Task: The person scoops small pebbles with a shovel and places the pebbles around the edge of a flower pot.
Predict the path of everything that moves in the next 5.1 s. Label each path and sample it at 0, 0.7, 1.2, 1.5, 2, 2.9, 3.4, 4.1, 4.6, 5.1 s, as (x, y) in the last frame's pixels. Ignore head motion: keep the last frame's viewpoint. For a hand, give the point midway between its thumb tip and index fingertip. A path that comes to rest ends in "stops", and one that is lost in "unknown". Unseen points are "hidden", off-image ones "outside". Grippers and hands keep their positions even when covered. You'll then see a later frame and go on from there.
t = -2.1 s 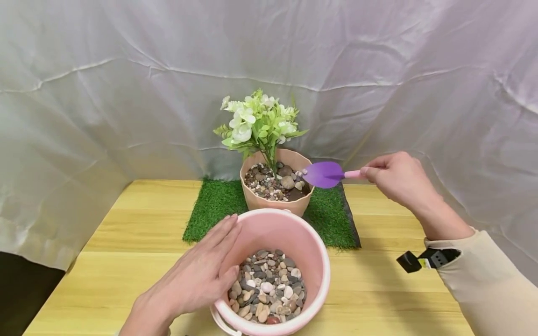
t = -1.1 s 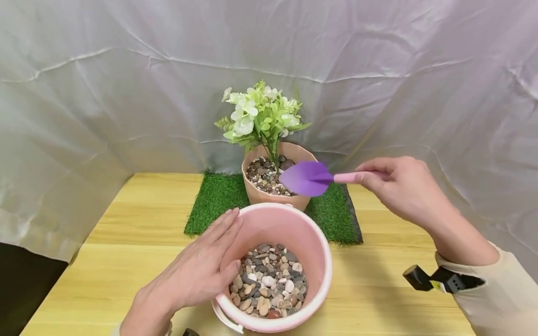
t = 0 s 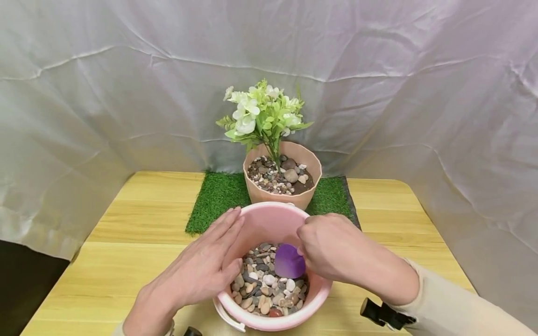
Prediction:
purple shovel with pink handle: (293, 259) (292, 254) (281, 259) (278, 265) (277, 271) (269, 272) (271, 270) (285, 270) (301, 253) (323, 202)
scoopful of small pebbles: hidden hidden hidden hidden hidden (253, 284) (249, 281) (255, 279) (272, 258) (290, 202)
right hand: (311, 247) (304, 245) (295, 251) (293, 258) (296, 259) (288, 259) (294, 252) (315, 251) (336, 237) (362, 196)

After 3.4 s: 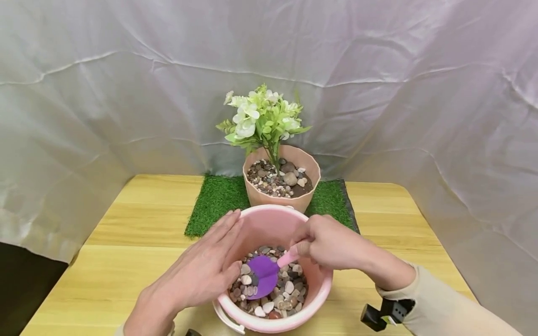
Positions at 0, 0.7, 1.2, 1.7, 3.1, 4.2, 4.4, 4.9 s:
purple shovel with pink handle: (271, 272) (284, 271) (300, 254) (322, 204) (339, 165) (322, 174) (308, 206) (284, 246)
scoopful of small pebbles: (249, 282) (254, 280) (271, 260) (289, 204) (317, 166) hidden hidden hidden
right hand: (293, 254) (313, 252) (334, 239) (359, 198) (363, 161) (355, 168) (336, 197) (302, 239)

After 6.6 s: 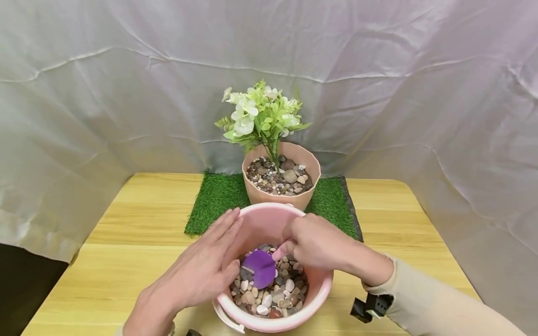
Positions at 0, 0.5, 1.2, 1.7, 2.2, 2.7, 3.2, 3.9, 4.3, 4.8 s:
purple shovel with pink handle: (266, 264) (265, 268) (266, 272) (268, 270) (266, 272) (274, 270) (280, 268) (302, 245) (322, 211) (336, 177)
scoopful of small pebbles: hidden hidden hidden hidden (244, 283) (247, 284) (249, 283) (268, 252) (286, 212) (304, 173)
right hand: (284, 252) (284, 252) (282, 256) (290, 251) (292, 250) (302, 248) (312, 244) (338, 225) (360, 199) (371, 172)

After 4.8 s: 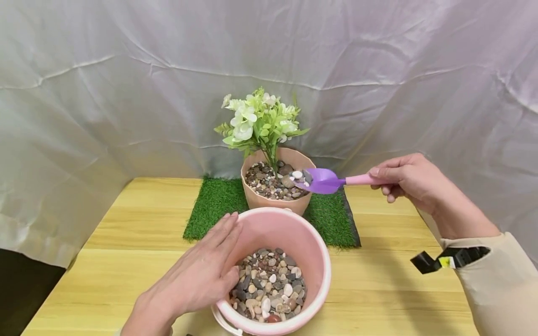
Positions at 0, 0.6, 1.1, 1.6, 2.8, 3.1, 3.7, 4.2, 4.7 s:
purple shovel with pink handle: (333, 181) (338, 174) (336, 165) (333, 163) (287, 251) (273, 257) (288, 264) (290, 270) (290, 276)
scoopful of small pebbles: (302, 177) (313, 173) (313, 166) hidden hidden hidden hidden hidden hidden
right hand: (367, 177) (367, 168) (360, 158) (358, 156) (301, 245) (285, 250) (287, 244) (294, 248) (297, 254)

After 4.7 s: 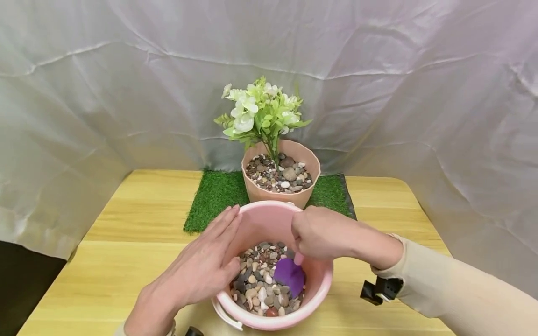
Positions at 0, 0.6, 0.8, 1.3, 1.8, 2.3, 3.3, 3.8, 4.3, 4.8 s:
purple shovel with pink handle: (292, 271) (274, 277) (274, 278) (269, 272) (272, 267) (277, 267) (304, 240) (306, 240) (318, 209) (338, 166)
scoopful of small pebbles: hidden (261, 292) (261, 292) (252, 285) (252, 281) (255, 279) (280, 246) (282, 246) (290, 210) (314, 165)
right hand: (299, 249) (293, 260) (295, 264) (294, 254) (297, 251) (304, 249) (342, 225) (345, 226) (359, 200) (367, 162)

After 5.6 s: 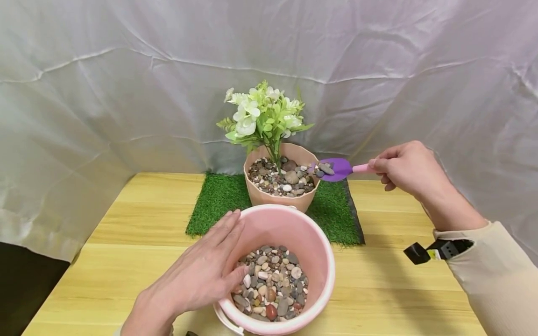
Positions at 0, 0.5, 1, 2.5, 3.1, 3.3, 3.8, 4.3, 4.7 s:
purple shovel with pink handle: (344, 169) (345, 167) (344, 161) (316, 197) (288, 250) (286, 257) (278, 260) (272, 265) (269, 269)
right hand: (370, 165) (371, 163) (366, 157) (348, 188) (303, 244) (302, 250) (293, 254) (289, 255) (285, 261)

